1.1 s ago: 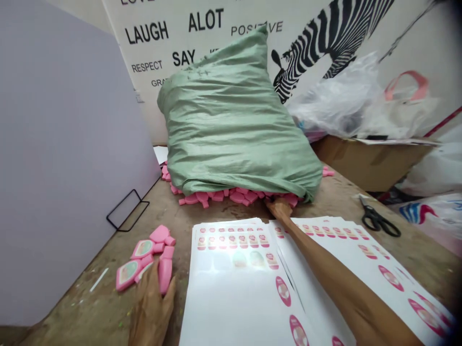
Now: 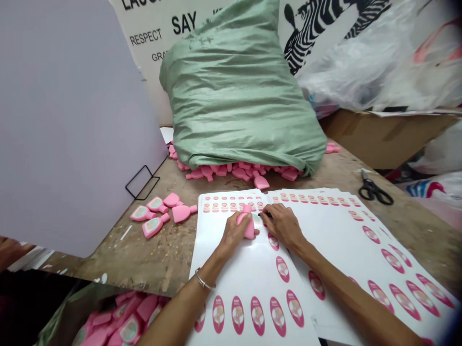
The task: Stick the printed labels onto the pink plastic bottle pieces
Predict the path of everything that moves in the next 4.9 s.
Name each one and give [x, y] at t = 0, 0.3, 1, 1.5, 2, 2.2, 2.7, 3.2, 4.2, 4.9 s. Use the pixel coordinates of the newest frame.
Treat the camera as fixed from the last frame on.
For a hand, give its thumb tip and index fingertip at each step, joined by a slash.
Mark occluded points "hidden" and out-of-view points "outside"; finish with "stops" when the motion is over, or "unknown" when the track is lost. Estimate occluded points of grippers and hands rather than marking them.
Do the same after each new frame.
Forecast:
pink plastic bottle piece: [247, 224] [247, 224] [246, 224] [245, 226] [244, 226] [244, 226] [243, 225] [248, 239] [158, 238] [158, 238]
black tweezers: [266, 215] [268, 216] [281, 215] [273, 226] [273, 227] [273, 226] [272, 224] [261, 220] [258, 215] [248, 216]
pale green printed label: hidden [258, 221] [258, 216] [247, 228] [246, 227] [246, 227] [245, 225] [249, 243] hidden hidden
left hand: [254, 212]/[251, 218] [253, 212]/[251, 217] [237, 205]/[252, 215] [230, 208]/[252, 215] [227, 207]/[253, 214] [228, 207]/[254, 215] [254, 230]/[254, 219] [260, 250]/[261, 232] [227, 214]/[228, 216] [231, 217]/[228, 219]
right hand: [263, 213]/[264, 215] [263, 214]/[265, 217] [267, 212]/[267, 213] [257, 223]/[254, 220] [256, 222]/[253, 221] [255, 223]/[253, 221] [255, 221]/[252, 218] [250, 222]/[251, 205] [247, 218]/[247, 214] [243, 217]/[248, 218]

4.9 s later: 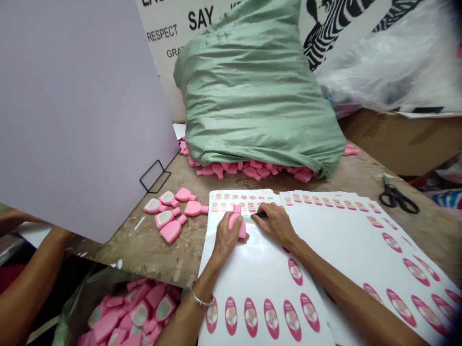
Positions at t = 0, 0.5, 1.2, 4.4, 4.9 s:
pink plastic bottle piece: [238, 223] [238, 224] [239, 225] [184, 233] [184, 233]
black tweezers: [260, 215] [261, 216] [262, 226] [282, 173] [293, 250]
white sheet of printed labels: [258, 265] [258, 265] [258, 265] [258, 265] [250, 250]
pale green printed label: [249, 218] [248, 218] [240, 231] hidden hidden
left hand: [244, 215]/[240, 217] [243, 214]/[240, 216] [225, 210]/[244, 214] [229, 167]/[233, 168] [213, 249]/[207, 232]
right hand: [255, 216]/[260, 217] [252, 216]/[260, 217] [248, 224]/[246, 222] [280, 168]/[277, 167] [296, 254]/[294, 254]

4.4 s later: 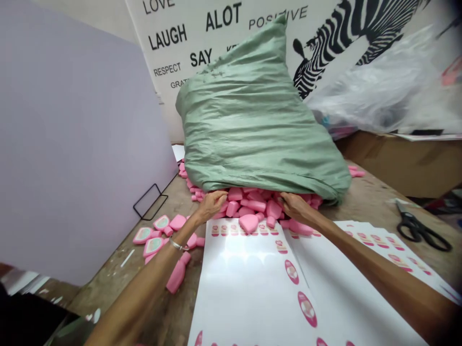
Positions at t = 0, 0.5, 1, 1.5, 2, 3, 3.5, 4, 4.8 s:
pink plastic bottle piece: [249, 223] [249, 223] [249, 223] [247, 227] [215, 326] [200, 316] [206, 310] [211, 315] outside
black tweezers: [282, 201] [304, 303] [310, 320] [255, 226] [299, 298] [322, 342] hidden hidden [310, 332]
white sheet of printed labels: [249, 293] [250, 305] [250, 321] [253, 321] [253, 321] [256, 310] hidden hidden [387, 334]
left hand: [225, 196]/[229, 197] [206, 301]/[201, 275] [205, 312]/[200, 279] outside [222, 332]/[232, 331] [211, 319]/[207, 301] [216, 312]/[213, 299] [213, 313]/[219, 300] [276, 344]/[278, 333]
right hand: [280, 196]/[277, 195] [307, 310]/[306, 307] [308, 322]/[310, 316] [261, 232]/[256, 224] [283, 306]/[289, 281] [327, 328]/[319, 322] unknown

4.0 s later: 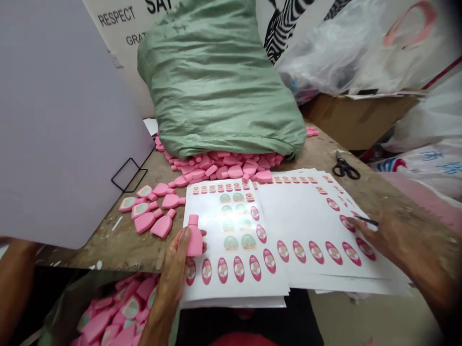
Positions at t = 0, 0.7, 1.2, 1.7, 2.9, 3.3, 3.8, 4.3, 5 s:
pink plastic bottle piece: [193, 238] [234, 248] [235, 247] [232, 246] [225, 249] [166, 232] [155, 219] stops
pink plastic bottle piece: [263, 177] [263, 177] [263, 177] [263, 177] [263, 177] [260, 186] [253, 204] [218, 251] [214, 248]
black tweezers: hidden [261, 235] [258, 235] [266, 236] [251, 233] [271, 177] [272, 211] [246, 235] [246, 241]
pale green printed label: [248, 241] [248, 241] [248, 243] [242, 242] [222, 252] hidden hidden hidden hidden
left hand: [192, 231]/[198, 228] [235, 239]/[239, 238] [236, 241]/[238, 238] [216, 234]/[231, 232] [234, 257]/[233, 237] [172, 238]/[166, 220] [223, 228]/[220, 215] [222, 246]/[222, 243] [219, 244]/[220, 239]

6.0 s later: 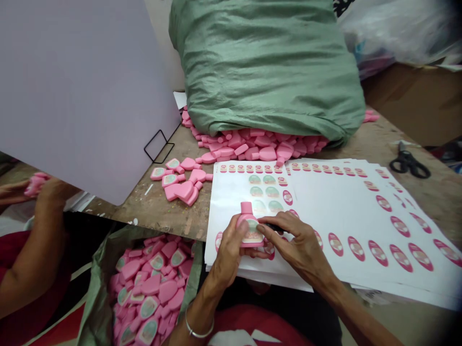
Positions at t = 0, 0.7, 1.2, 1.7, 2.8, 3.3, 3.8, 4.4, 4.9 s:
pink plastic bottle piece: [250, 228] [217, 212] [150, 197] stops
pink plastic bottle piece: hidden hidden [279, 192] [271, 207] [269, 201] [265, 202] [267, 204] [171, 185] [153, 179]
pink plastic bottle piece: hidden hidden hidden hidden hidden hidden hidden [267, 152] [253, 194]
black tweezers: [274, 227] [294, 163] [310, 190] [291, 200] [303, 201] [291, 205] [283, 196] [273, 149] [267, 220]
pale green printed label: [252, 230] [221, 213] [150, 195] stops
pale green printed label: hidden [280, 202] hidden hidden [278, 201] [267, 204] [269, 207] hidden hidden
left hand: [249, 222]/[254, 218] [221, 207]/[224, 208] [253, 209]/[254, 182] [275, 203]/[272, 204] [254, 191]/[271, 197] [251, 191]/[269, 194] [277, 210]/[275, 201] [179, 183]/[162, 168] [259, 192]/[257, 184]
right hand: [261, 227]/[258, 224] [279, 166]/[288, 165] [299, 195]/[301, 200] [289, 197]/[289, 199] [285, 197]/[283, 196] [273, 199]/[270, 198] [265, 203]/[268, 186] [265, 153]/[270, 147] [263, 197]/[259, 207]

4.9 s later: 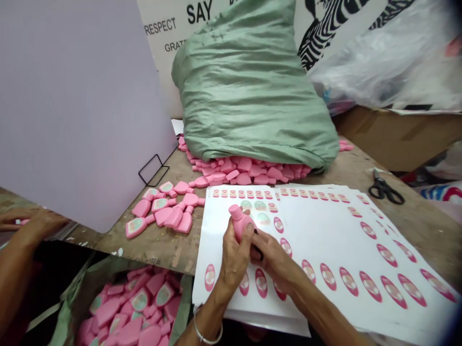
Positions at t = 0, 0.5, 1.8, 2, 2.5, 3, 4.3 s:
pink plastic bottle piece: [242, 224] [238, 244] [235, 243] [234, 244] [235, 246] hidden [165, 200]
black tweezers: [256, 252] [266, 228] [276, 232] [269, 239] [261, 244] [260, 240] [286, 205]
pale green printed label: hidden hidden [254, 232] [248, 243] [240, 247] [240, 246] hidden
left hand: [247, 222]/[246, 213] [244, 235]/[242, 233] [237, 233]/[241, 234] [225, 231]/[238, 232] [219, 232]/[236, 232] unknown
right hand: [251, 227]/[249, 237] [263, 227]/[264, 229] [258, 229]/[265, 232] [254, 235]/[254, 234] [246, 242]/[243, 239] [248, 238]/[249, 229] [275, 211]/[273, 214]

